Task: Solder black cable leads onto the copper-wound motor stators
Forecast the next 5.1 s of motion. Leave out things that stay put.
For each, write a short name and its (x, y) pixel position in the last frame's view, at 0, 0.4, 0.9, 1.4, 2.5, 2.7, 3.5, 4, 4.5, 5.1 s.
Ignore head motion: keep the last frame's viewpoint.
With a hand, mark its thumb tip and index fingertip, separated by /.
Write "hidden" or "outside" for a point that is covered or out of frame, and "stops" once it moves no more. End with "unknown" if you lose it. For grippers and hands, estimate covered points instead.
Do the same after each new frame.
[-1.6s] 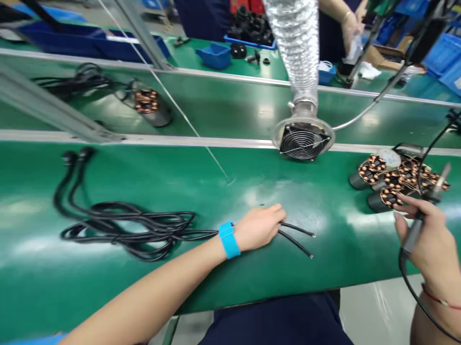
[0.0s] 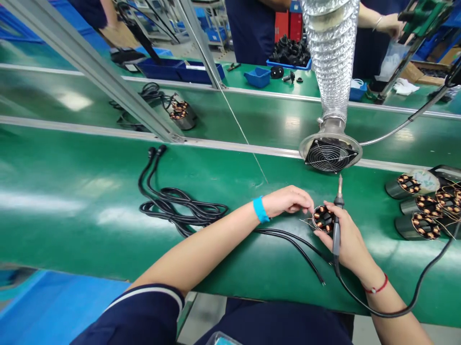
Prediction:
grey soldering iron: (337, 222) (339, 221) (339, 221) (347, 218) (355, 229) (358, 230) (351, 227) (367, 243) (363, 245) (361, 244)
copper-wound motor stator: (323, 219) (326, 216) (326, 216) (331, 211) stops
thin silver solder wire: (236, 119) (236, 119) (236, 119) (236, 119) (236, 119) (236, 119) (236, 119) (262, 136) (261, 145) (261, 145)
left hand: (311, 206)/(311, 211) (314, 216)/(306, 217) (313, 214)/(309, 216) (325, 235)/(323, 238) (324, 211)/(314, 215) (332, 218)/(319, 221) (327, 221)/(316, 223) (311, 200)/(309, 203) stops
right hand: (317, 230)/(323, 209) (319, 227)/(327, 207) (319, 227)/(327, 208) (328, 225)/(332, 204) (331, 231)/(343, 211) (330, 231)/(345, 209) (324, 218)/(338, 202) (350, 231)/(352, 218) (348, 236)/(344, 227) (347, 235)/(342, 225)

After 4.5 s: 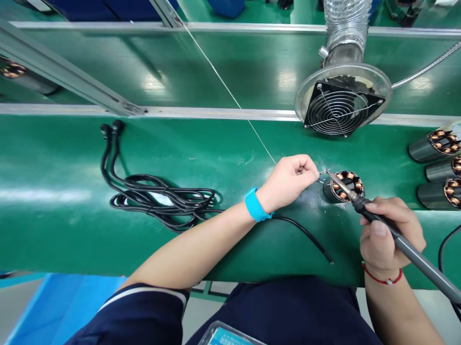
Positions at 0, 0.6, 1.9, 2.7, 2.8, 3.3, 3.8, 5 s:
grey soldering iron: (393, 235) (390, 234) (356, 197) (377, 204) (393, 211) (393, 262) (390, 261) (354, 209)
coiled black cable: (163, 196) (165, 197) (153, 197) (152, 197) (153, 197) (160, 197) (164, 197) (156, 198)
thin silver solder wire: (230, 94) (231, 95) (211, 83) (240, 67) (241, 73) (247, 91) (246, 100) (232, 82)
left hand: (316, 177)/(314, 180) (315, 174)/(313, 178) (316, 172)/(314, 175) (318, 181)/(321, 189) (317, 181)/(321, 189) (316, 184)/(318, 192) (315, 183)/(318, 191) (320, 184)/(326, 192)
right hand: (370, 222)/(364, 210) (368, 221)/(362, 208) (331, 188)/(335, 160) (349, 187)/(362, 162) (362, 196)/(375, 170) (363, 238)/(369, 232) (359, 237)/(365, 231) (337, 194)/(336, 172)

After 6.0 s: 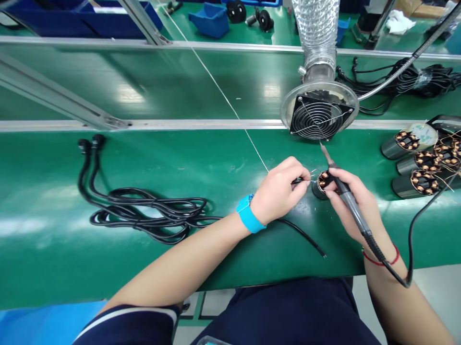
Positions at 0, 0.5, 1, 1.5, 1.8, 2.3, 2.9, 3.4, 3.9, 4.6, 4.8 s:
grey soldering iron: (349, 199) (369, 211) (378, 244) (376, 244) (376, 241) (367, 220) (348, 192) (347, 192) (346, 193) (348, 196) (363, 193)
copper-wound motor stator: (324, 185) (330, 185) (330, 185) (330, 185) (330, 185) (330, 185) (324, 184) (328, 192) (329, 191) (325, 192) (299, 174)
coiled black cable: (148, 207) (156, 206) (169, 205) (171, 205) (171, 205) (167, 205) (152, 206) (159, 204) (160, 204) (147, 205) (141, 207)
thin silver solder wire: (227, 101) (233, 110) (240, 120) (241, 122) (241, 121) (239, 117) (211, 109) stops
left hand: (301, 180)/(309, 186) (307, 185)/(313, 192) (306, 185)/(312, 191) (307, 183)/(313, 189) (308, 183)/(313, 190) (309, 183)/(315, 188) (312, 188)/(307, 183) (318, 183)/(312, 185) (322, 190)/(310, 193) (314, 178)/(309, 186) (278, 147)/(280, 153)
right hand: (328, 191)/(326, 171) (347, 203)/(356, 181) (356, 232)/(356, 221) (355, 232)/(354, 221) (354, 229)/(356, 217) (341, 206)/(349, 181) (331, 186)/(325, 163) (328, 186)/(330, 164) (325, 195)/(329, 168) (328, 185)/(332, 167) (344, 183)/(347, 165)

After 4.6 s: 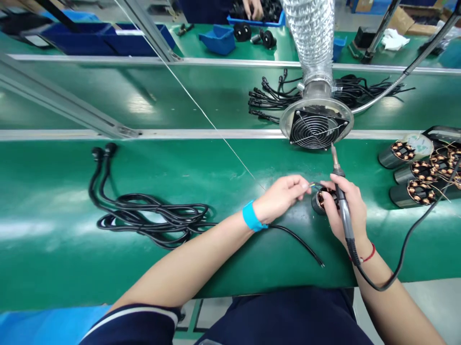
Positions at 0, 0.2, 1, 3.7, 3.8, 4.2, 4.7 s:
grey soldering iron: (344, 205) (359, 202) (364, 217) hidden (333, 188) (334, 207) (335, 205)
copper-wound motor stator: (323, 200) (297, 182) (251, 144) stops
copper-wound motor stator: (412, 195) (412, 195) (412, 195) hidden (317, 204) stops
left hand: (311, 187)/(306, 195) (277, 156)/(279, 163) (215, 161)/(209, 173) (301, 182)/(303, 185) (298, 191)/(303, 195) (294, 170)/(297, 173) (319, 162)/(308, 171)
right hand: (325, 194)/(329, 177) (341, 192)/(344, 175) (350, 209)/(345, 196) unknown

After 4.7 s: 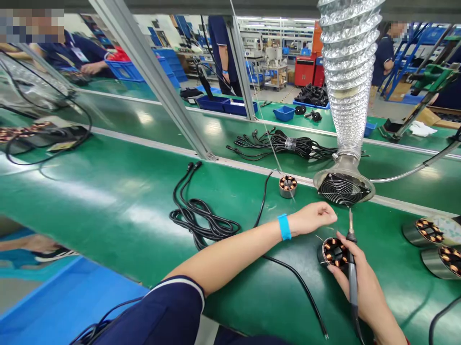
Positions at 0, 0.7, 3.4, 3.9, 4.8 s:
grey soldering iron: (353, 266) (390, 269) hidden (371, 273) (384, 274)
left hand: (342, 218)/(331, 223) (323, 218)/(331, 222) (312, 253)/(317, 238) (309, 288)/(311, 281) (317, 254)/(308, 257)
right hand: (333, 264)/(339, 240) (366, 261)/(379, 253) unknown

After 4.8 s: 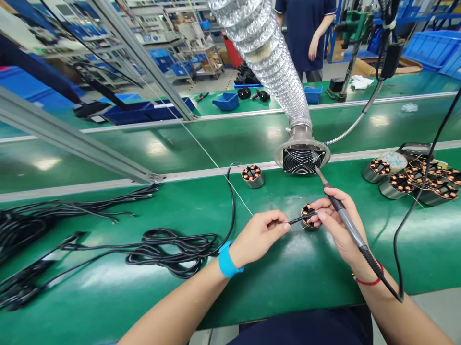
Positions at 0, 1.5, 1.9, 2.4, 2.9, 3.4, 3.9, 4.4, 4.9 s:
grey soldering iron: (344, 217) (332, 224) (339, 215) (339, 236) (337, 236) (337, 234) (337, 233) (337, 232) (338, 228)
thin silver solder wire: (205, 151) (205, 151) (210, 161) (217, 162) (218, 165) stops
left hand: (291, 226)/(285, 232) (285, 208)/(286, 212) (287, 203)/(289, 207) stops
right hand: (319, 212)/(324, 193) (318, 224)/(315, 204) (321, 217)/(319, 193) (324, 226)/(322, 220) (320, 226)/(317, 221) (321, 225)/(319, 220) (322, 224)/(320, 219) (322, 224)/(321, 219) (321, 219)/(322, 210)

